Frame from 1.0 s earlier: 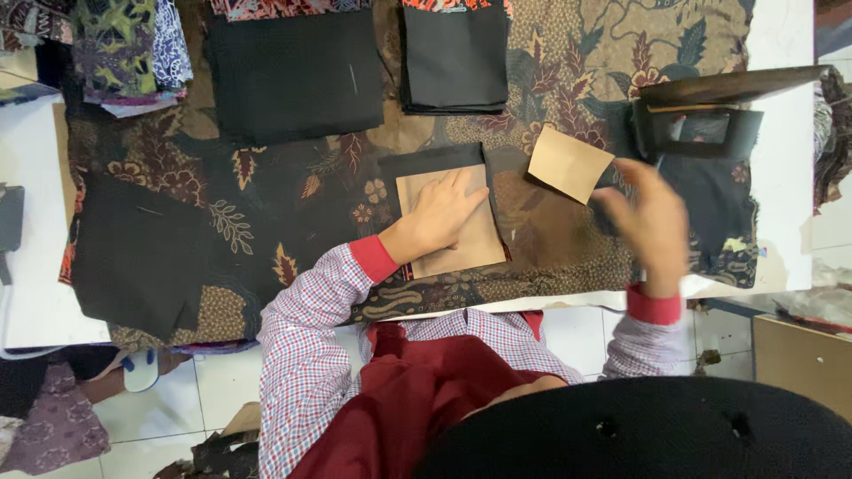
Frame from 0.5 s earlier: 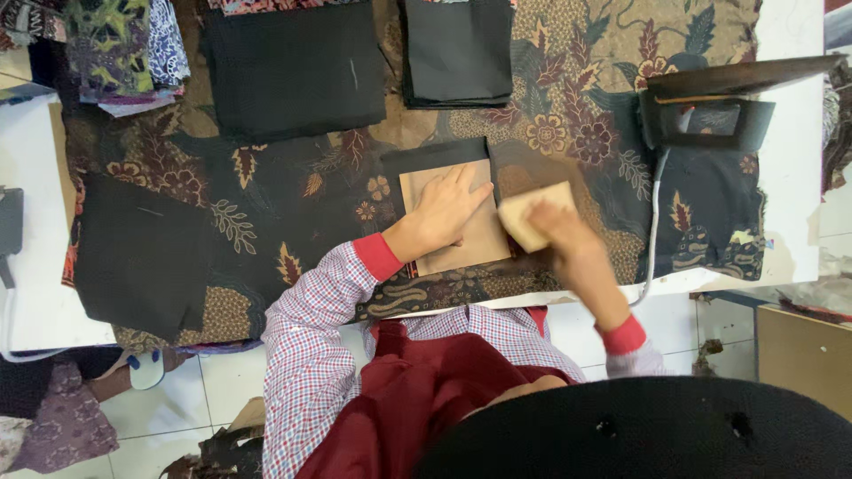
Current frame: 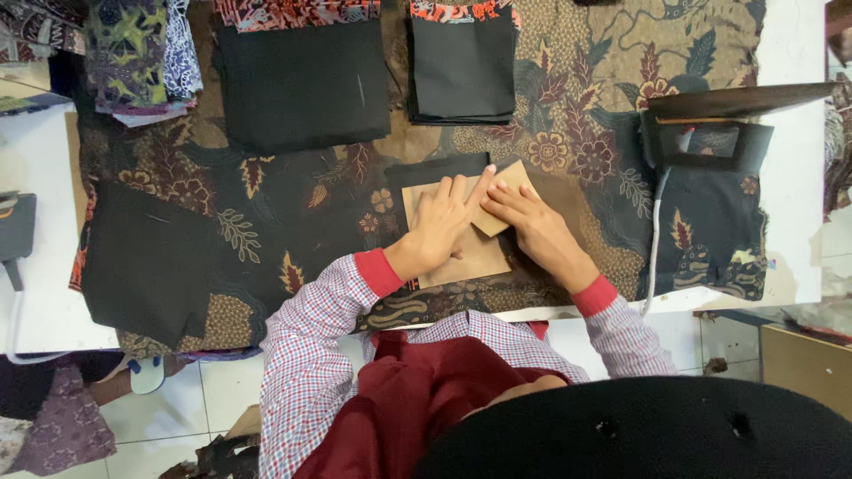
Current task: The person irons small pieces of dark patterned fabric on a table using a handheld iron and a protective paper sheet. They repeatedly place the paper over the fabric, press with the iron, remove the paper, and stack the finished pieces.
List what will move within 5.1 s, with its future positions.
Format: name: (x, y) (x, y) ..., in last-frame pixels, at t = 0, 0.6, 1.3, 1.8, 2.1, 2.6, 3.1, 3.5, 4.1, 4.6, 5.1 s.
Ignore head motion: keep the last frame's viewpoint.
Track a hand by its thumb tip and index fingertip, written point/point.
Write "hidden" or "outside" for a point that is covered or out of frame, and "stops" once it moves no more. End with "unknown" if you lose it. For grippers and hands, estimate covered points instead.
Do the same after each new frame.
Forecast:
handheld clothes iron: (712, 126) (712, 126) (712, 126) (712, 126) (712, 126) (712, 126) (661, 111) (492, 280) (451, 289) (444, 269) (439, 230)
small tan paper pressing pad: (501, 198) (547, 123) (581, 118) stops
black fabric pocket piece with paper template: (450, 221) (450, 221) (450, 221) (443, 214) (445, 213) (451, 213) (445, 211) (446, 210) (442, 215) (448, 218) (433, 231)
left hand: (454, 256)/(487, 167) (455, 253)/(453, 174) (383, 246)/(380, 223) (411, 267)/(398, 227) (419, 267)/(405, 216) (419, 266)/(413, 209) (420, 262)/(411, 204) (422, 257)/(415, 201) (409, 216)/(420, 199) (410, 173)/(422, 169) (420, 133)/(422, 128)
right hand: (519, 221)/(486, 198) (552, 151)/(543, 125) (441, 252)/(423, 217) (440, 254)/(420, 218) (440, 252)/(422, 216) (532, 200)/(543, 179) (693, 120)/(700, 111) (517, 273)/(538, 251) (462, 292)/(490, 275) (451, 261)/(480, 251) (441, 221)/(471, 212)

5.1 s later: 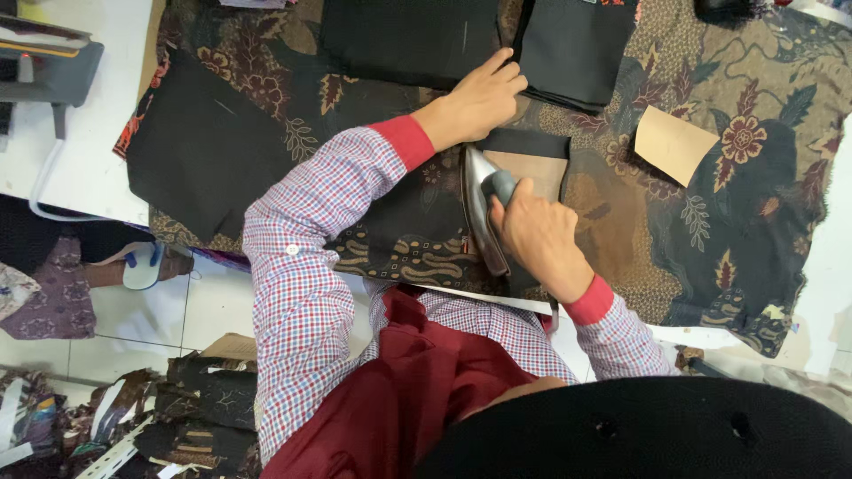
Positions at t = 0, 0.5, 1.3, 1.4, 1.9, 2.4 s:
handheld clothes iron: (495, 206) (503, 186) (789, 173) stops
small tan paper pressing pad: (674, 145) (674, 145) (674, 145) (670, 147) (449, 194) (468, 190)
left hand: (494, 111)/(498, 107) (462, 220)/(468, 204) (493, 239)/(496, 229) (504, 242)/(507, 235) (511, 255)/(509, 249) (513, 251)/(511, 245)
right hand: (493, 201)/(524, 202) (506, 165)/(538, 165) (684, 213)/(702, 197) (660, 189)/(679, 155) (481, 221)/(443, 207) (484, 209)/(455, 201)

